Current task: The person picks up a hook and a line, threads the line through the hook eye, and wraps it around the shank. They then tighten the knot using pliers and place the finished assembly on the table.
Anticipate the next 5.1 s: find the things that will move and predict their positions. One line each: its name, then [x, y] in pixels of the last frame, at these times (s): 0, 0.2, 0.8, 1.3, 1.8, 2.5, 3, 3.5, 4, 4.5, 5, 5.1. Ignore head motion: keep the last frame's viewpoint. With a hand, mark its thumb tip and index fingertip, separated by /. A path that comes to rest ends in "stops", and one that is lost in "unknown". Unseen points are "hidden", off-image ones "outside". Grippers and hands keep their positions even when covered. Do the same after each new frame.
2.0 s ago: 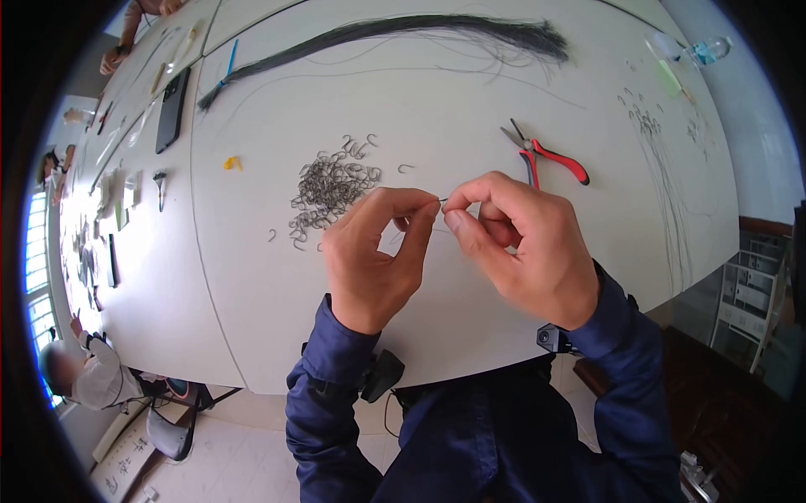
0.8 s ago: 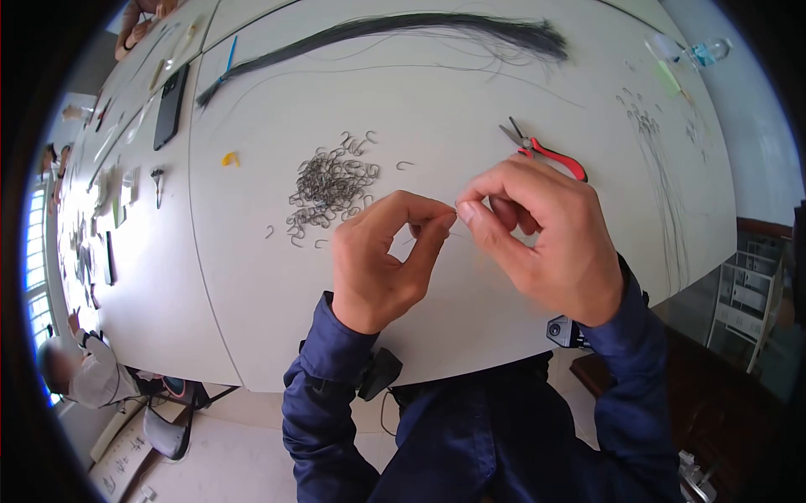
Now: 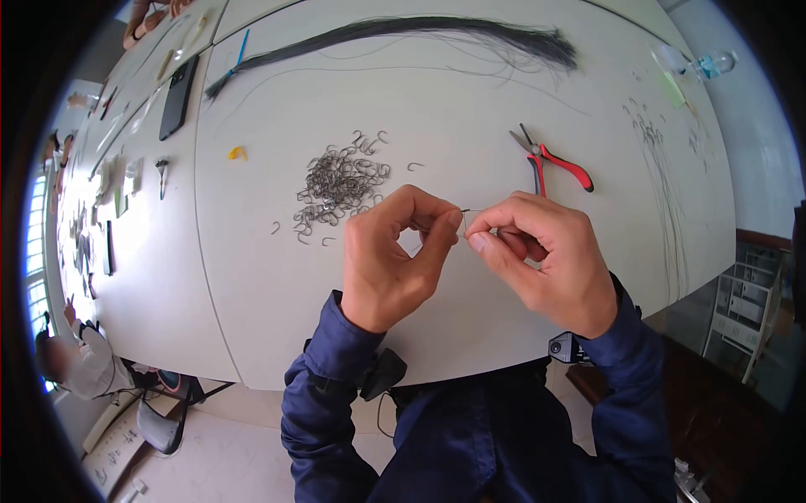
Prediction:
small metal fishing hook: [465, 210] [466, 210] [472, 216] [475, 222] [479, 225] [467, 211] [462, 208] [454, 197] [449, 195] [456, 192] hidden hidden
thin dark fishing line strand: [463, 236] [462, 237] [474, 245] [486, 249] [498, 253] [461, 245] [482, 250] [475, 250] [468, 250] [473, 250] [436, 200] [432, 198]
left hand: [451, 218]/[445, 220] [453, 219]/[447, 220] [457, 226]/[452, 224] [461, 233]/[458, 229] [465, 234]/[459, 230] [453, 220]/[448, 216] [449, 220]/[442, 219] [443, 209]/[434, 210] [439, 206]/[430, 203] [440, 207]/[442, 196] [422, 194]/[420, 193] [407, 182]/[410, 187]
right hand: [481, 240]/[482, 235] [480, 245]/[479, 240] [484, 233]/[488, 231] [488, 223]/[494, 219] [481, 205]/[483, 208] [476, 235]/[483, 230] [473, 212]/[469, 207] [467, 207]/[463, 210] [461, 200]/[457, 202] [466, 200]/[464, 203] [429, 246]/[431, 243] [425, 257]/[428, 262]

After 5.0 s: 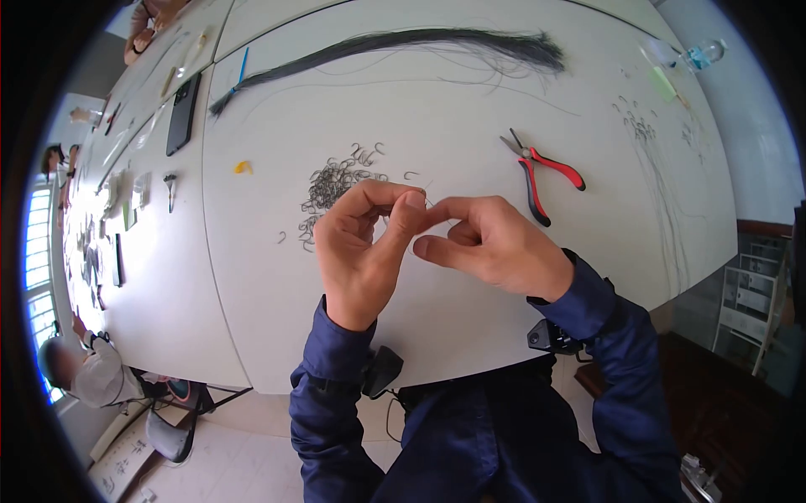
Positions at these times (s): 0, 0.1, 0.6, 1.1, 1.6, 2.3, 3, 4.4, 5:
red-handled pliers: [531, 157] [531, 157] [531, 157] [531, 157] [535, 166] [460, 213] [522, 170] [551, 128] [466, 185]
thin dark fishing line strand: [428, 205] [425, 203] [405, 197] [438, 224] [453, 234] [429, 235] [453, 158] [496, 165] [524, 148]
left hand: [415, 199]/[414, 199] [400, 189]/[404, 193] [374, 182]/[392, 182] [362, 181]/[381, 182] [386, 187]/[398, 192] [400, 192]/[408, 195] [400, 197]/[404, 201] [420, 206]/[423, 213] [405, 198]/[413, 203]
right hand: [424, 248]/[426, 246] [420, 259]/[425, 263] [409, 227]/[406, 241] [472, 214]/[481, 178] [538, 199]/[550, 156] [449, 227]/[465, 207] [514, 179]/[522, 176] [535, 135]/[533, 161] [431, 221]/[446, 208]

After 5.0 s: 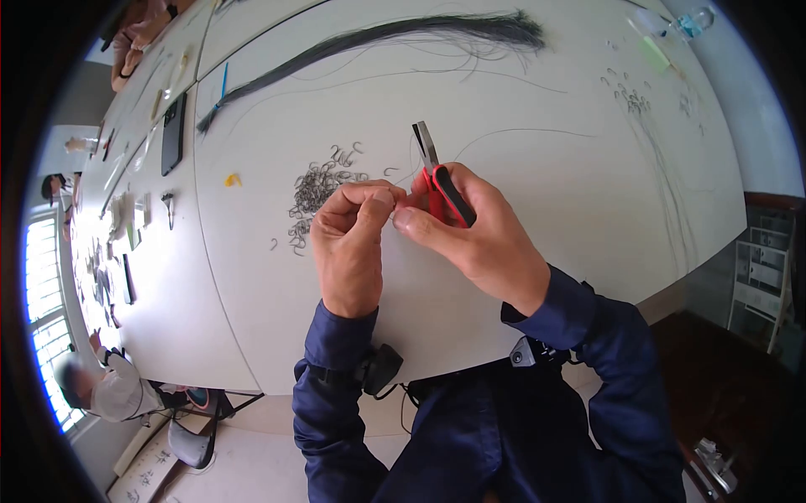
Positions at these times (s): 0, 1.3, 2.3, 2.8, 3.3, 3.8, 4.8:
red-handled pliers: [436, 177] [461, 130] [432, 166] [427, 166] [441, 156] [434, 162] [448, 211]
thin dark fishing line strand: [497, 131] [425, 162] [472, 119] [467, 121] [469, 120] [467, 121] [462, 122]
left hand: [380, 196]/[388, 200] [383, 199]/[390, 209] [402, 195]/[421, 202] [403, 200]/[416, 202] [395, 199]/[408, 196] [399, 203]/[396, 175] [396, 199]/[392, 195]
right hand: [403, 217]/[421, 202] [446, 144]/[457, 149] [434, 185]/[438, 184] [421, 189]/[431, 182] [422, 195]/[428, 188] [424, 198]/[423, 194] [444, 222]/[465, 231]

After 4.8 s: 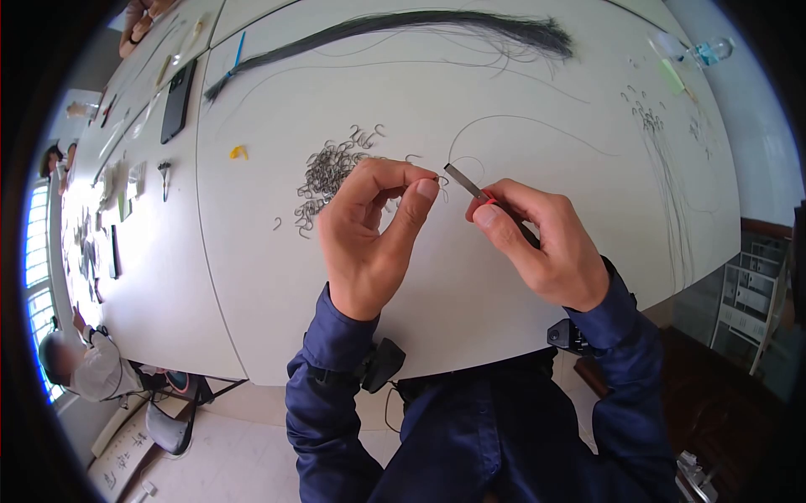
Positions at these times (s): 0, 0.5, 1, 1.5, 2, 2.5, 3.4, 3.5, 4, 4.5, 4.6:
red-handled pliers: [486, 202] [482, 205] [482, 207] [495, 169] [493, 163] [499, 180] [500, 224] [504, 220] [506, 218] [498, 222] [499, 221]
small metal fishing hook: [442, 180] [436, 178] [435, 178] [449, 186] [466, 201] [458, 201] [448, 188] stops
left hand: [429, 185]/[423, 181] [429, 181]/[427, 182] [430, 181]/[426, 184] [437, 188]/[434, 188] [440, 194]/[445, 183] [448, 208]/[444, 198] [433, 199]/[426, 191] [433, 197]/[428, 188] [441, 197]/[433, 190] stops
right hand: [478, 214]/[492, 226] [473, 221]/[481, 220] [468, 219]/[490, 224] [473, 187]/[476, 199] [478, 173]/[475, 203] [492, 189]/[485, 221] [491, 238]/[515, 248] [491, 235]/[519, 248] [493, 231]/[523, 247] [489, 236]/[512, 247] [489, 236]/[514, 248]

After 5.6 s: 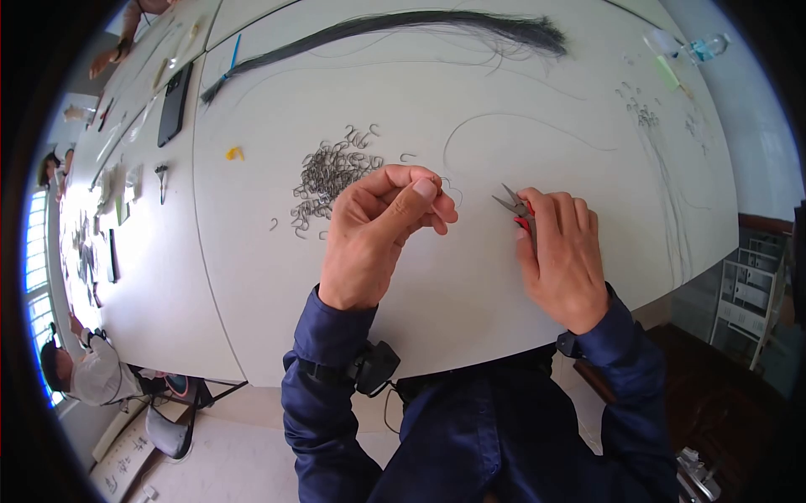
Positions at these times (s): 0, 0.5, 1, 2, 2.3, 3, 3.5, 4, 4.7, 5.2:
small metal fishing hook: [436, 180] [453, 193] hidden hidden hidden hidden hidden hidden hidden hidden
thin dark fishing line strand: [502, 113] [512, 113] [660, 219] [711, 215] [717, 215] hidden hidden hidden hidden hidden
left hand: [421, 184]/[434, 187] [442, 198]/[448, 196] [435, 194]/[436, 194] [461, 209]/[468, 195] [459, 208]/[467, 197] [460, 206]/[467, 198] [458, 209]/[467, 199] [455, 203]/[466, 197] stops
right hand: [528, 234]/[527, 199] [472, 209]/[478, 187] [773, 251]/[745, 261] unknown

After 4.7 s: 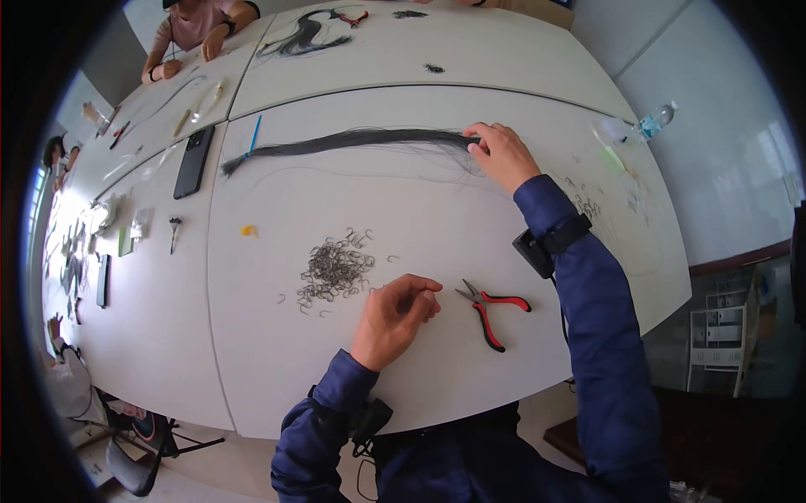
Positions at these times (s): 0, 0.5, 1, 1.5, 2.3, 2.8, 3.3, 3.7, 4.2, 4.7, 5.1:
thin dark fishing line strand: hidden hidden [533, 157] [587, 136] [440, 309] [433, 248] [424, 247] [435, 243] [452, 304] [425, 326] [428, 292]
small metal fishing hook: hidden hidden hidden hidden hidden hidden [328, 276] [323, 275] [393, 297] hidden hidden
left hand: [427, 294]/[436, 292] [428, 293]/[436, 291] [429, 293]/[434, 291] [433, 289]/[443, 289] [471, 323]/[475, 346] [410, 316]/[407, 297] [325, 282]/[323, 276] [324, 277]/[321, 266] [379, 296]/[414, 298] [282, 304]/[307, 305] [411, 358]/[447, 375]
right hand: [472, 148]/[470, 135] [536, 118]/[528, 108] [542, 159]/[554, 161] [637, 132]/[631, 138] [468, 305]/[466, 306] [450, 268]/[440, 286] [443, 266]/[436, 285] [448, 264]/[441, 282] [512, 262]/[487, 275] [553, 279]/[536, 294] [545, 322]/[530, 338]

